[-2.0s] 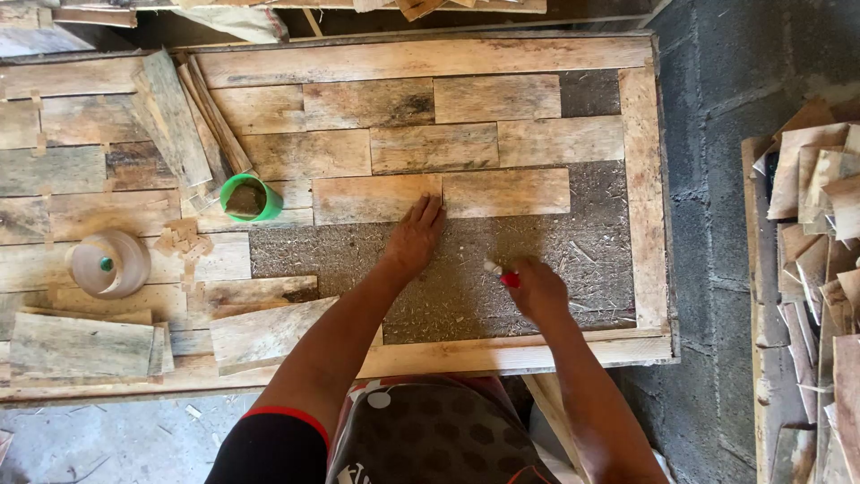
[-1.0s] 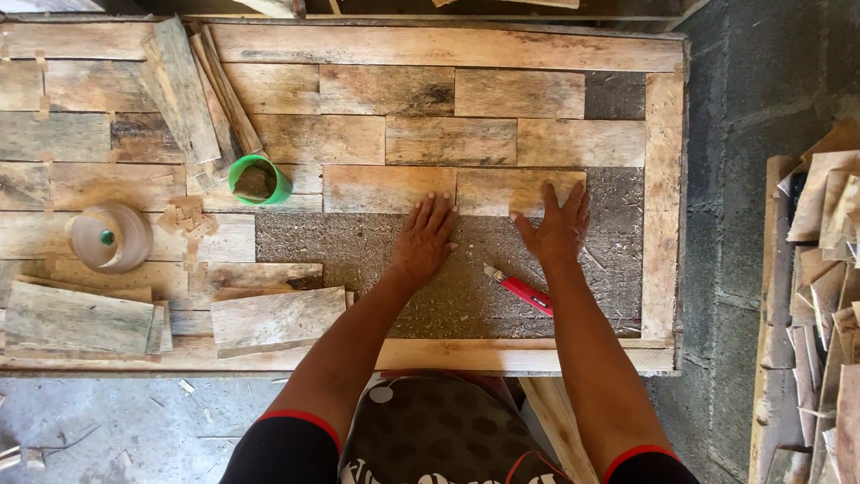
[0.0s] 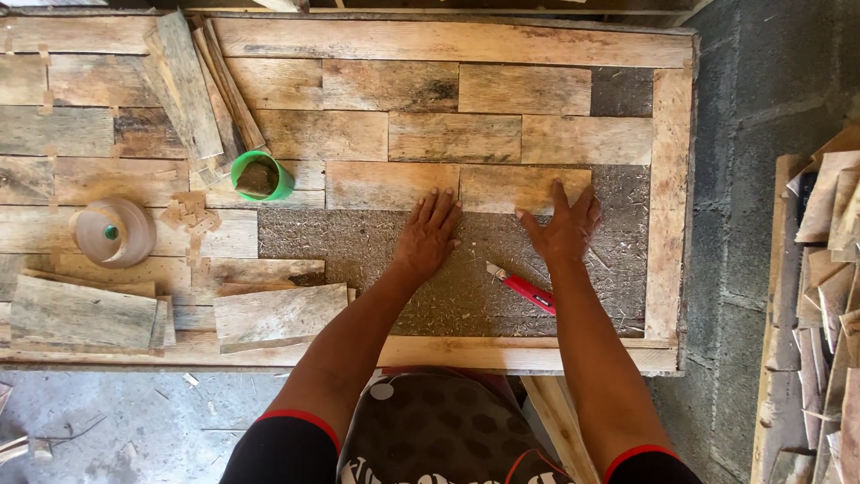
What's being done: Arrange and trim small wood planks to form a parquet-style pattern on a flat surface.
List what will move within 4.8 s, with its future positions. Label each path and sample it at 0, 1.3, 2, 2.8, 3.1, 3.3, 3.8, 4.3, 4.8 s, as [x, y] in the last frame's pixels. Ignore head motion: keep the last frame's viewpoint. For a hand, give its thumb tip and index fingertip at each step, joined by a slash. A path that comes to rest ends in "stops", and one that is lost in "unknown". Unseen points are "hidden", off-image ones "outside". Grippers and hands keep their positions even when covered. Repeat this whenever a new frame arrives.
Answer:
tan wood plank: [525, 191] [533, 199] [566, 229] [535, 203] [535, 195] [535, 191] [533, 186] stops
right hand: [517, 214]/[557, 180] [596, 193]/[603, 185] [504, 248]/[509, 236] [558, 223]/[607, 202] [592, 207]/[607, 194] [590, 200]/[606, 188] [590, 191]/[603, 179] stops

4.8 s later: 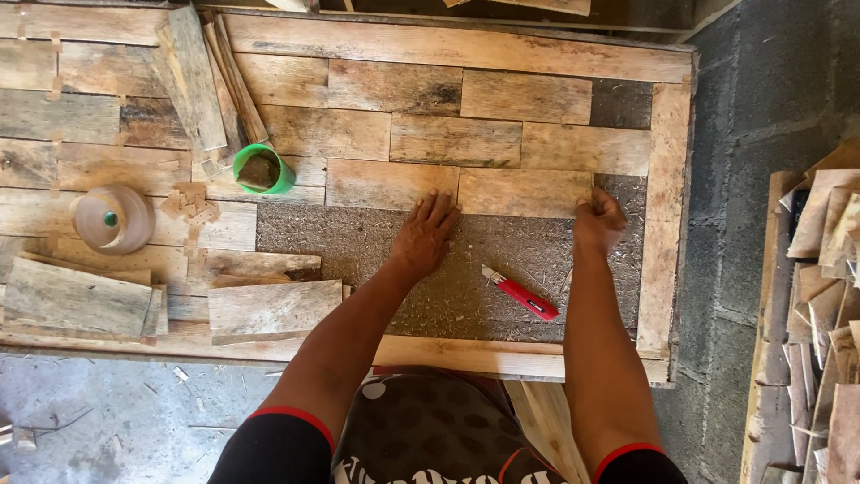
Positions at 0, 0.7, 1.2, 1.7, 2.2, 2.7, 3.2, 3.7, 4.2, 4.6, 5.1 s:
pale wood plank with dark speckles: [275, 309] [275, 309] [275, 309] [275, 309] [275, 309] [275, 309] [275, 309] [266, 304] [270, 300] [331, 234] [328, 220]
left hand: [453, 240]/[459, 203] [454, 240]/[459, 203] [454, 243]/[456, 198] [456, 242]/[459, 203] [455, 245]/[458, 204] [433, 258]/[427, 218] [218, 327]/[189, 317] [207, 333]/[180, 318] [201, 325]/[181, 315] [227, 278]/[217, 262] [253, 280]/[229, 251]
right hand: [580, 200]/[593, 189] [572, 207]/[587, 193] [571, 207]/[589, 191] [571, 209]/[587, 194] [574, 208]/[601, 190] [579, 227]/[608, 208] [408, 307]/[407, 292] [329, 314]/[333, 293] [331, 309]/[334, 300] [386, 263]/[389, 258] [381, 238]/[385, 232]

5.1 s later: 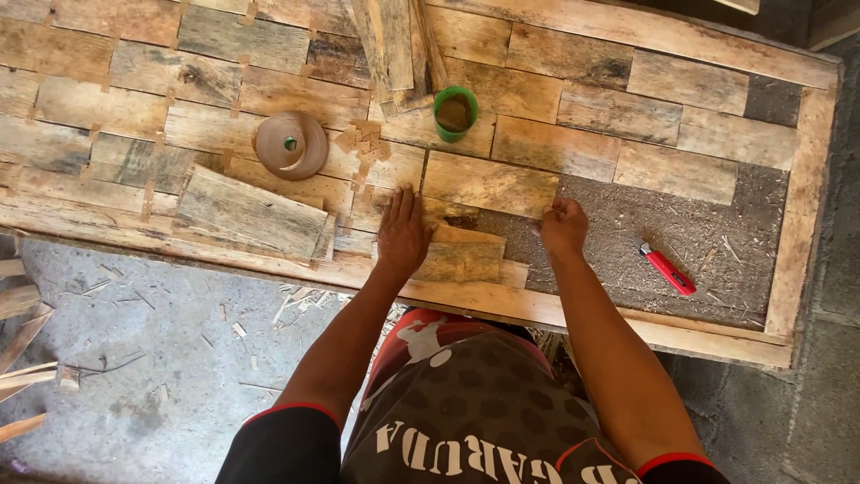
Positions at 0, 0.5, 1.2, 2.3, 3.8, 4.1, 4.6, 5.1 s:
gray-streaked wood plank: [457, 261] [457, 261] [457, 261] [457, 261] [451, 258] [504, 211] [459, 237] [451, 234]
left hand: [433, 225]/[417, 192] [440, 220]/[419, 192] [443, 226]/[420, 191] [435, 228]/[417, 188] [376, 266]/[369, 256] [369, 256]/[362, 244] [367, 245]/[360, 231] [372, 238]/[366, 229]
right hand: [547, 206]/[549, 202] [544, 205]/[550, 200] [537, 206]/[546, 196] [540, 210]/[552, 199] [510, 258]/[512, 250] [554, 242]/[559, 238] [513, 255]/[517, 250] [510, 254]/[513, 252]

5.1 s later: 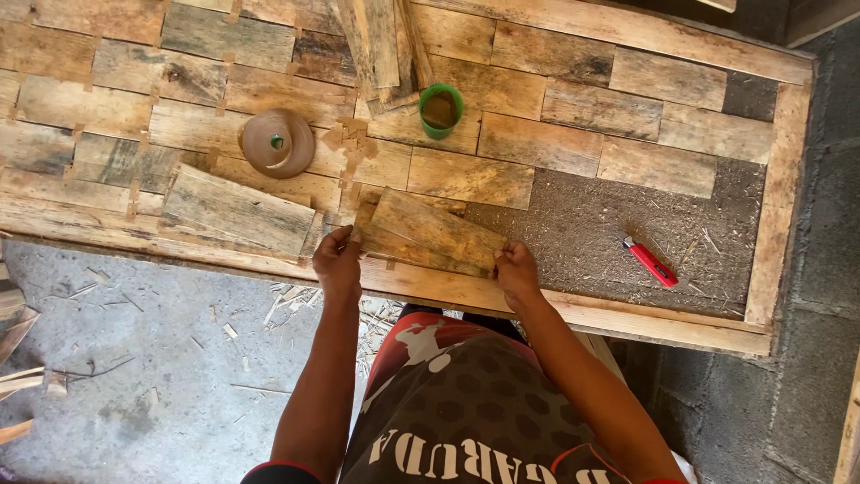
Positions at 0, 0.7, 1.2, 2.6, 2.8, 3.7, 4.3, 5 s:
gray-streaked wood plank: [438, 233] [418, 253] [392, 258] stops
orange-tinted wood plank: [403, 247] [389, 211] [570, 214] [622, 205] [618, 203] [623, 202] [627, 201] [621, 204]
left hand: [358, 237]/[351, 228] [249, 215]/[237, 203] [453, 222]/[449, 215] [518, 228]/[535, 201] [517, 232]/[534, 203] [521, 231]/[537, 204] [517, 228]/[534, 204] [524, 228]/[534, 207]
right hand: [496, 251]/[499, 248] [485, 252]/[489, 245] [624, 261]/[637, 238] [647, 228]/[651, 221] [640, 227]/[645, 219] [635, 232]/[647, 223] stops

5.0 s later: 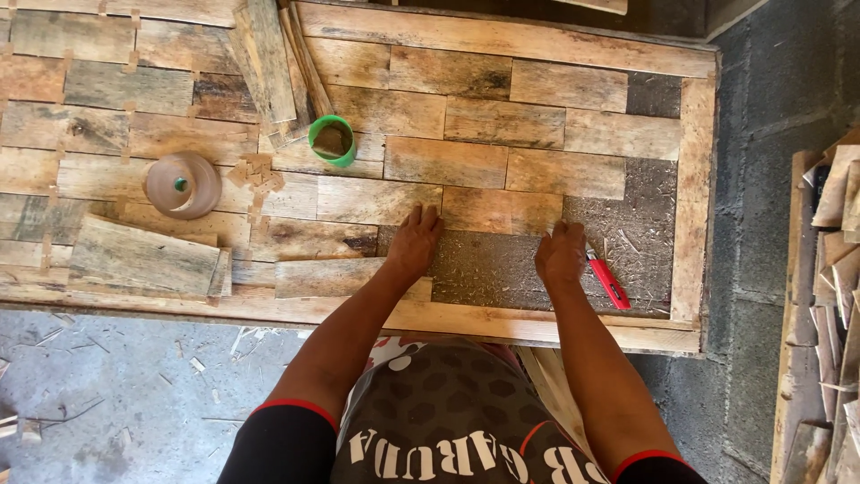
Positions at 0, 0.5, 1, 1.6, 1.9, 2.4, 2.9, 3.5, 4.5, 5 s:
orange-tinted wood plank: [503, 211] [503, 211] [501, 213] [506, 248] [492, 252] [487, 259] [497, 257] stops
left hand: [430, 239]/[439, 217] [432, 240]/[439, 213] [429, 237]/[441, 219] [428, 217]/[447, 233] [441, 255]/[434, 251] [444, 257]/[441, 243] [452, 250]/[451, 249] [448, 248]/[444, 246] [442, 232]/[449, 245] [446, 236]/[468, 246]
right hand: [545, 232]/[561, 226] [557, 228]/[573, 215] [562, 219]/[568, 214] [577, 262]/[572, 258] [583, 262]/[573, 247] [504, 224]/[531, 209] [507, 225]/[530, 206] [507, 223]/[532, 207] [530, 218]/[558, 207] [530, 221]/[557, 210]

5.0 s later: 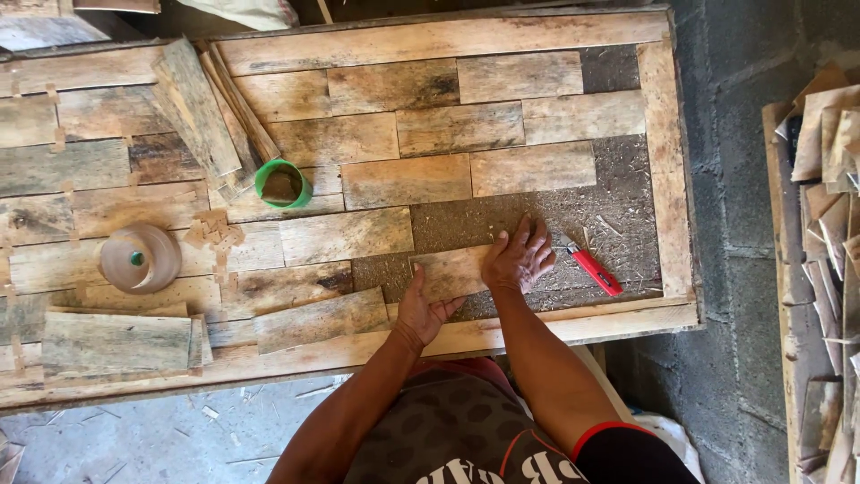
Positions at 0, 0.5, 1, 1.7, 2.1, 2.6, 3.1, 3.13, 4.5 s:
orange-tinted wood plank: [473, 270] [472, 267] [474, 266] [481, 253] [487, 225] [479, 222] stops
left hand: [419, 264]/[445, 267] [432, 282]/[431, 272] [413, 274]/[407, 248] [416, 260]/[409, 246] [397, 259]/[403, 243] stops
right hand: [503, 231]/[529, 215] [532, 234]/[540, 226] [538, 263]/[545, 247] [543, 254]/[545, 243] [547, 225]/[550, 218] [535, 218]/[537, 210] [534, 219]/[543, 210] [533, 219]/[543, 211] [529, 225]/[538, 215]

